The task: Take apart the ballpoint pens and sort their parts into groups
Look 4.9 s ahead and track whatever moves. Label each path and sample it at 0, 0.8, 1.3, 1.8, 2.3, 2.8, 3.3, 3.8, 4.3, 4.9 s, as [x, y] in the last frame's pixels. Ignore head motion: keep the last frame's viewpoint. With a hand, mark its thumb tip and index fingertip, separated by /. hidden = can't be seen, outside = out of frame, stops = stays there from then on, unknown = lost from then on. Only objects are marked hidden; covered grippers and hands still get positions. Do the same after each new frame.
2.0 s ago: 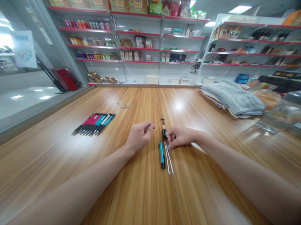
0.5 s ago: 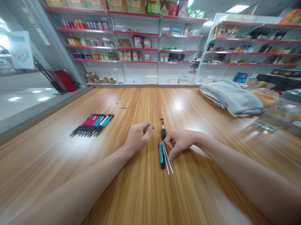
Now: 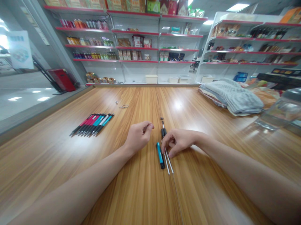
white ink refill: [166, 159] [167, 160] [168, 164] stops
right hand: [173, 160]/[164, 154] [170, 160]/[166, 154] [171, 159]/[166, 157] [171, 158]/[166, 159] [172, 143]/[172, 139] [168, 148]/[170, 143] [169, 150]/[170, 145] [171, 153]/[171, 146] [171, 155]/[172, 148] [172, 157]/[172, 148]

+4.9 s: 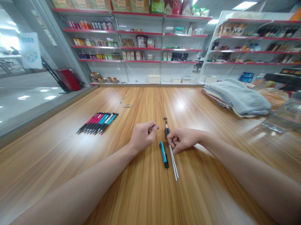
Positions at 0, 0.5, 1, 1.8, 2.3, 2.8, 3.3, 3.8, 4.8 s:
left hand: [157, 127]/[158, 131] [157, 127]/[158, 131] [157, 127]/[158, 131] [159, 132]/[159, 135] [157, 145]/[165, 147] [159, 145]/[166, 147] [160, 143]/[166, 144] [154, 125]/[160, 128] [157, 123]/[155, 126]
right hand: [175, 157]/[175, 148] [176, 156]/[177, 147] [177, 159]/[177, 149] [176, 159]/[177, 149] [177, 159]/[177, 149] [177, 159]/[177, 149] [176, 158]/[177, 148] [177, 138]/[181, 132] [166, 134]/[160, 128]

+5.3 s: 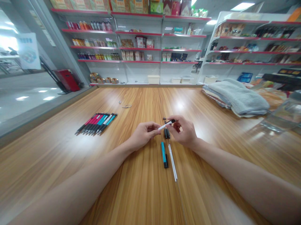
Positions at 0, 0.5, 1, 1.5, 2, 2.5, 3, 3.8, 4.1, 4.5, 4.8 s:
white pen barrel with black clip: [166, 125] [174, 116] [166, 129] [166, 131] hidden hidden hidden hidden hidden hidden [168, 129]
left hand: [163, 132]/[163, 131] [161, 129]/[161, 134] [162, 131]/[162, 134] [163, 133]/[161, 136] [157, 123]/[158, 128] [157, 124]/[158, 126] [159, 126]/[162, 127] [159, 126]/[162, 127] [159, 126]/[162, 128] [157, 124]/[160, 126] [164, 136]/[166, 129]
right hand: [168, 127]/[169, 120] [178, 119]/[175, 115] [166, 131]/[161, 128] [165, 133]/[160, 130] [174, 125]/[172, 122] [173, 127]/[171, 124] [172, 127]/[171, 128] [171, 127]/[169, 127] [171, 127]/[169, 127] [176, 119]/[169, 114] [165, 132]/[163, 129]

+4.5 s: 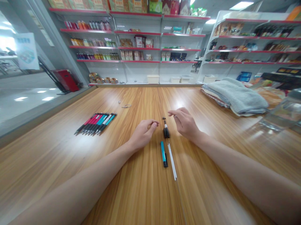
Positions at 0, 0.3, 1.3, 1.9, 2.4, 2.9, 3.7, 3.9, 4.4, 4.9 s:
white pen barrel with black clip: hidden [167, 129] [156, 149] [158, 156] stops
left hand: [156, 124]/[159, 125] [163, 135]/[165, 129] [156, 136]/[149, 142] [153, 144]/[157, 141] [152, 146]/[156, 141] [155, 143]/[156, 141] [154, 144]/[154, 143] [153, 145]/[153, 144] [155, 149]/[150, 148] [133, 122]/[123, 120]
right hand: [175, 119]/[168, 114] [165, 131]/[162, 128] [180, 118]/[174, 116] [170, 132]/[169, 131] [166, 144]/[166, 143] [165, 143]/[165, 143] [166, 143]/[166, 143] [166, 144]/[167, 144] [166, 145]/[167, 144] [170, 133]/[172, 134]

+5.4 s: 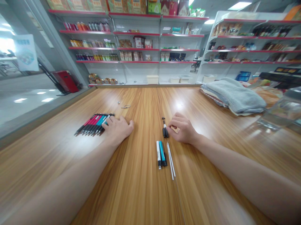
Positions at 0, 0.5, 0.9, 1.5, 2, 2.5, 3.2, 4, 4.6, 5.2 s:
teal ballpoint pen with black grip: [107, 123] [107, 123] [110, 124] [141, 117] [160, 123] [157, 120] [159, 123] [155, 123] [154, 126] [152, 126]
left hand: [131, 121]/[120, 121] [130, 120]/[121, 121] [128, 121]/[125, 119] [144, 121]/[143, 120] [148, 127]/[150, 125] [145, 121]/[145, 120] [148, 124]/[146, 127] [145, 122]/[143, 129] [157, 129]/[154, 130] [157, 129]/[156, 126]
right hand: [169, 128]/[171, 130] [169, 128]/[171, 130] [169, 128]/[170, 130] [168, 126]/[167, 125] [166, 124]/[165, 122] [167, 122]/[171, 127] [170, 121]/[174, 129] [168, 123]/[168, 124] [164, 126]/[164, 126] [167, 124]/[167, 128]

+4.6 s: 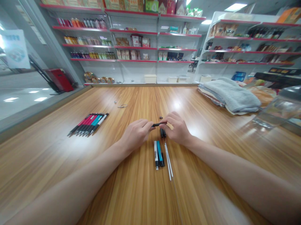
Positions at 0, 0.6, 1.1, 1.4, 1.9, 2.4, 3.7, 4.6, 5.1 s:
teal ballpoint pen with black grip: [150, 126] [150, 126] [152, 127] [153, 127] [153, 127] [151, 127] [141, 121] [148, 119] [149, 119]
small metal pen tip: [165, 122] [163, 124] hidden hidden hidden hidden [170, 117] [164, 119] [163, 118]
left hand: [154, 129]/[152, 129] [154, 129]/[154, 126] [154, 129]/[150, 130] [155, 129]/[150, 131] [154, 128]/[149, 130] [157, 130]/[153, 129] [142, 122]/[143, 122] [156, 119]/[154, 117] [155, 119]/[155, 118]
right hand: [161, 126]/[162, 126] [164, 124]/[165, 128] [164, 124]/[166, 129] [164, 125]/[166, 129] [164, 126]/[166, 132] [164, 126]/[167, 131] [170, 117]/[169, 118] [170, 117]/[167, 118] [167, 119]/[165, 118]

